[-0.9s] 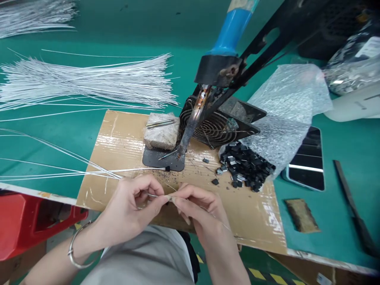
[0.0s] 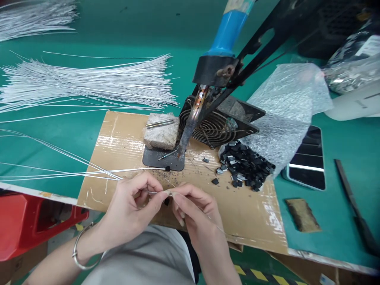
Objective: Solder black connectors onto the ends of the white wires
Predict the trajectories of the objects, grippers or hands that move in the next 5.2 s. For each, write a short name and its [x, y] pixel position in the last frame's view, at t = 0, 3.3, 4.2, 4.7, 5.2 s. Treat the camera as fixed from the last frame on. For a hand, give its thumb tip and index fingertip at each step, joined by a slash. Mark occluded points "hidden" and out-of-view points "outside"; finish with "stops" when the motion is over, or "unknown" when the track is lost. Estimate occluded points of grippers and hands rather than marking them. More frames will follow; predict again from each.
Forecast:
pair of white wires: [86, 162] hidden [107, 171] [103, 170] [82, 164]
thin silver solder wire: [205, 212] hidden hidden hidden [212, 217]
right hand: [175, 192]/[168, 198] [302, 196]/[300, 198] [299, 195]/[297, 198] [303, 197]/[297, 198] [232, 198]/[198, 195]

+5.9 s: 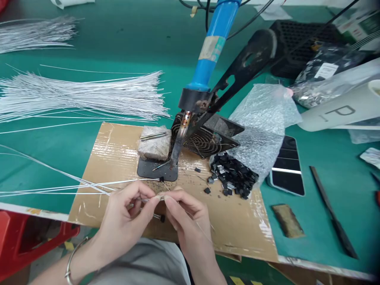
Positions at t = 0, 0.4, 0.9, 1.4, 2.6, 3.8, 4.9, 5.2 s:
thin silver solder wire: [198, 224] [197, 224] [196, 225] [195, 225] [196, 224] [204, 220] [232, 227] [238, 229]
left hand: [156, 195]/[154, 206] [155, 195]/[154, 208] [155, 195]/[154, 207] [157, 193]/[154, 207] [154, 195]/[156, 204] [155, 199]/[157, 209] [154, 192]/[155, 201] [153, 192]/[157, 196]
right hand: [166, 196]/[158, 198] [168, 195]/[161, 201] [166, 194]/[159, 200] [168, 193]/[161, 201] [163, 197]/[160, 201] [166, 198]/[166, 210] [187, 196]/[181, 190] [207, 187]/[210, 189]

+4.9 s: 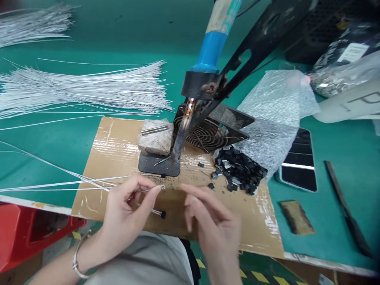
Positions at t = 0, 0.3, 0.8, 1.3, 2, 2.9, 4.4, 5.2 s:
pair of white wires: [80, 176] [80, 175] [78, 174] [80, 171] [86, 166] [87, 165] [90, 162] [90, 162]
small black connector: [211, 186] [213, 185] [209, 188] [191, 188] [173, 191] [172, 192] [172, 187] [172, 186]
thin silver solder wire: [237, 224] [243, 225] [252, 224] [226, 216] [210, 216] [208, 215] [208, 214] [205, 212]
left hand: [155, 187]/[156, 196] [154, 187]/[158, 192] [155, 186]/[158, 192] [156, 184]/[159, 190] [161, 183]/[161, 191] [163, 187]/[162, 195] [165, 187]/[165, 194] [165, 186]/[165, 195]
right hand: [190, 192]/[184, 185] [211, 182]/[214, 184] [210, 187]/[210, 188] [192, 186]/[191, 186] [172, 189]/[170, 188] [172, 187]/[170, 191] [174, 186]/[170, 187] [174, 185]/[171, 186]

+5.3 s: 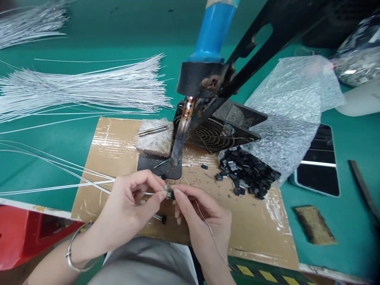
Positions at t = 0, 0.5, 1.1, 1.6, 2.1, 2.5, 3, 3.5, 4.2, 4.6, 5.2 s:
pair of white wires: [82, 169] [81, 165] [84, 159] [84, 157] stops
small black connector: [170, 194] [166, 181] [168, 173] [169, 169] stops
thin silver solder wire: [207, 222] [191, 190] [201, 208] [203, 206] [204, 208] [205, 209] [205, 210] [204, 210] [204, 211] [204, 212] [201, 214]
left hand: [164, 192]/[164, 201] [161, 182]/[161, 188] [164, 172]/[165, 177] [165, 169]/[164, 173] [166, 169]/[165, 175] [166, 169]/[165, 175] [164, 170]/[164, 176] stops
right hand: [179, 190]/[171, 188] [198, 192]/[192, 199] [182, 185]/[185, 200] [184, 180]/[187, 195] [185, 180]/[190, 197] [185, 181]/[189, 197] [185, 181]/[188, 197] [183, 184]/[186, 197] [182, 183]/[186, 195] stops

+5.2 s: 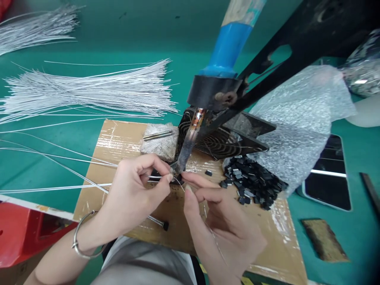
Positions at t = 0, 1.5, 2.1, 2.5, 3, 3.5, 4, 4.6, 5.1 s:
right hand: [186, 191]/[188, 204] [184, 190]/[185, 202] [181, 190]/[184, 199] [183, 187]/[184, 198] [182, 188]/[184, 199] [182, 185]/[183, 194] [183, 186]/[184, 195] [183, 186]/[182, 194] [181, 185]/[182, 191]

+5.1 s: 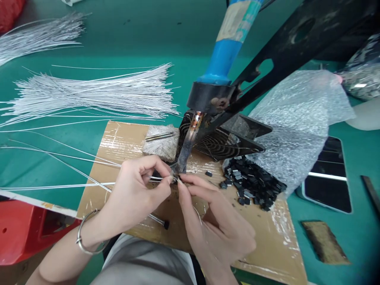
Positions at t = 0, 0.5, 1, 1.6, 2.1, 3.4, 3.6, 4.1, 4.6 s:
pair of white wires: [92, 159] [92, 159] [93, 159] [92, 157] [92, 157] [91, 173] stops
small black connector: [175, 179] [172, 178] [173, 180] [174, 179] [174, 180] [170, 190] [166, 198] stops
thin silver solder wire: [201, 221] [207, 214] [200, 192] [204, 220] [205, 220] [247, 204] [277, 217] [268, 215] [265, 218]
left hand: [170, 178]/[170, 184] [169, 178]/[168, 182] [169, 181]/[169, 186] [168, 178]/[171, 187] [167, 179]/[172, 187] [160, 189]/[163, 195] [146, 185]/[153, 188] [123, 118]/[130, 125] [129, 119]/[130, 120]
right hand: [181, 184]/[182, 190] [219, 186]/[208, 188] [206, 190]/[203, 206] [186, 192]/[190, 204] [186, 192]/[190, 203] [260, 201]/[236, 202] [305, 216]/[262, 204] [275, 207]/[252, 208] [265, 203]/[246, 208]

